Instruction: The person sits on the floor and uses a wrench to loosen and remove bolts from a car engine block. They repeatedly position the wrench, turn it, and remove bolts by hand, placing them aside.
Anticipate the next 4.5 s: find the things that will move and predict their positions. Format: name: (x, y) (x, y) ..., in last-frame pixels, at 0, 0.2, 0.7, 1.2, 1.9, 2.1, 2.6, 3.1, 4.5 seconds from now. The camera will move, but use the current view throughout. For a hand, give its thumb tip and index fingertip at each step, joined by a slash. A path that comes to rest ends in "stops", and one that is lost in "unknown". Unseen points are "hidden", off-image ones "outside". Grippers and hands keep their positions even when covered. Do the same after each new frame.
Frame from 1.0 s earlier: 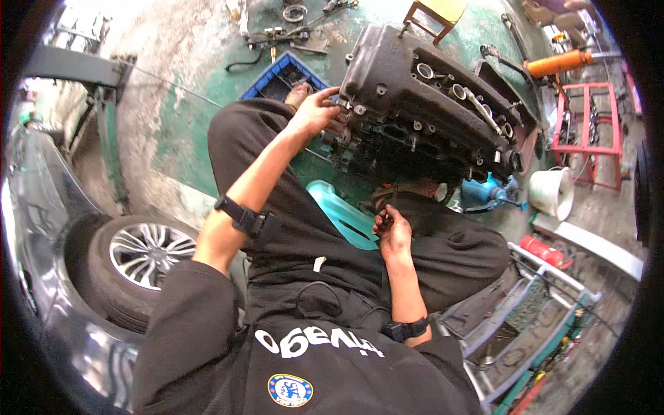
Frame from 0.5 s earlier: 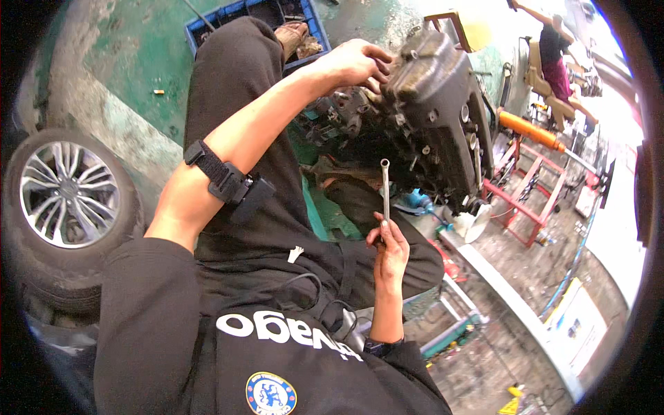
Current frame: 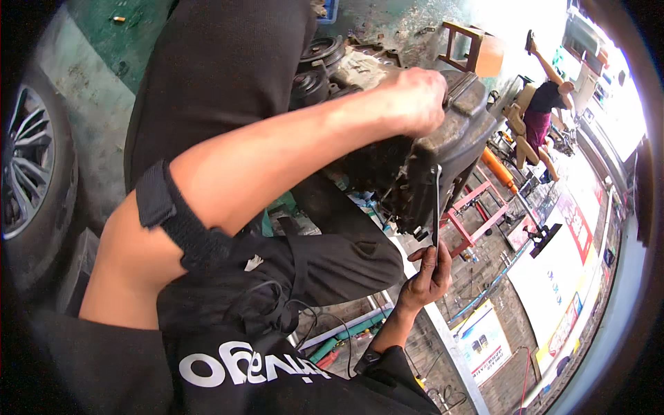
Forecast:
silver ring wrench: (436, 212) (426, 205) (398, 219) (441, 258) (406, 229) (407, 220) (412, 212) (418, 217) (417, 216)
left hand: (426, 107)/(433, 99) (419, 113)/(418, 109) (423, 129)/(401, 116) (405, 132)/(415, 104) (397, 154)/(387, 122) (400, 152)/(399, 120) (392, 143)/(375, 125) (388, 139)/(371, 128) (397, 154)/(382, 153)
right hand: (432, 250)/(435, 238) (420, 238)/(423, 229) (393, 246)/(388, 250) (441, 263)/(434, 264) (407, 220)/(404, 214) (401, 213)/(397, 209) (398, 214)/(398, 209) stops

